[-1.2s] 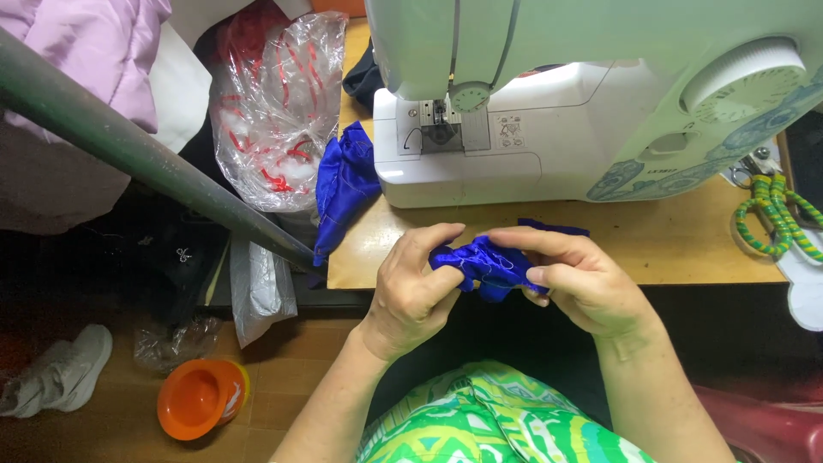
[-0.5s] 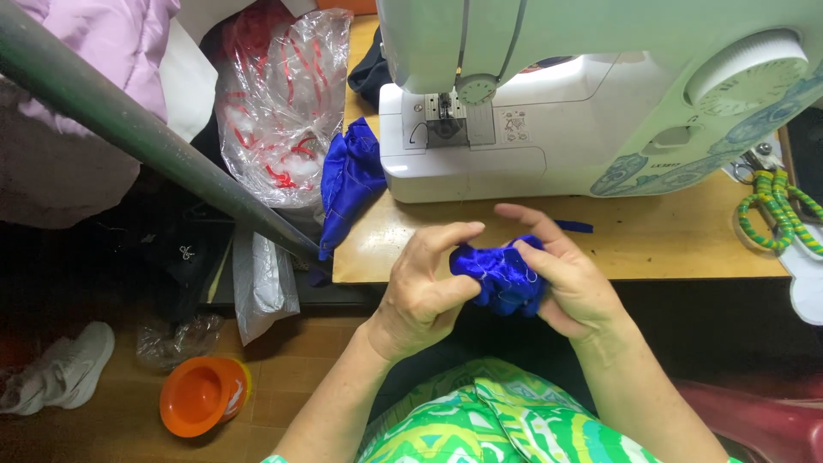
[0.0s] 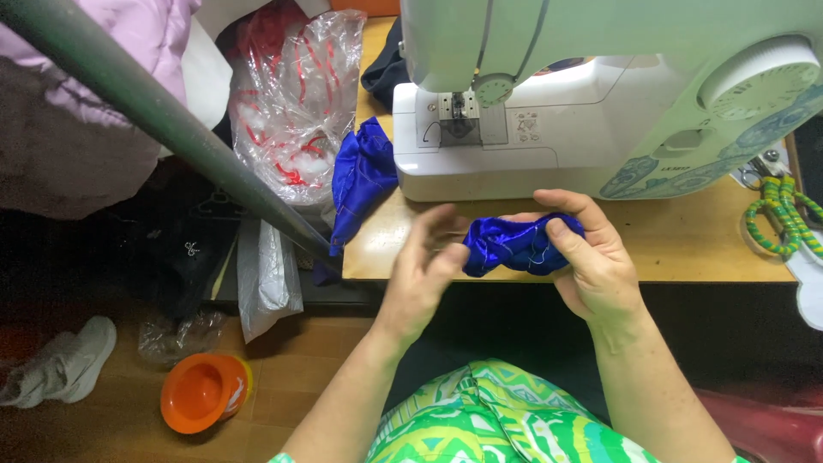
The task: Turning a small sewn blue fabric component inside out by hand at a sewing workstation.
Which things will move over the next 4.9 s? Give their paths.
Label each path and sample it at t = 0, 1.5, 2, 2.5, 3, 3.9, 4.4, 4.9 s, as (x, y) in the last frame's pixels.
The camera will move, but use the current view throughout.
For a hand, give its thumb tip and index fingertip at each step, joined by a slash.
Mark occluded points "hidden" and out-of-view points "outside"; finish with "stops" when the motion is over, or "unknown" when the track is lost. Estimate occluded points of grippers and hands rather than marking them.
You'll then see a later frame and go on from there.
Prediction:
small stitched blue satin piece: (517, 246) (496, 252) (491, 246) (475, 243) (482, 240) (467, 243) stops
left hand: (463, 249)/(453, 211) (457, 214)/(458, 205) (463, 267)/(455, 214) (444, 275)/(435, 219) (485, 283)/(487, 229) (441, 286)/(428, 231) (437, 321)/(440, 255) (448, 295)/(443, 271)
right hand: (551, 223)/(538, 192) (538, 232)/(538, 217) (528, 278)/(515, 221) (514, 280)/(500, 217) (493, 259)/(484, 242) (503, 247)/(490, 218) (501, 265)/(478, 238) (510, 282)/(506, 273)

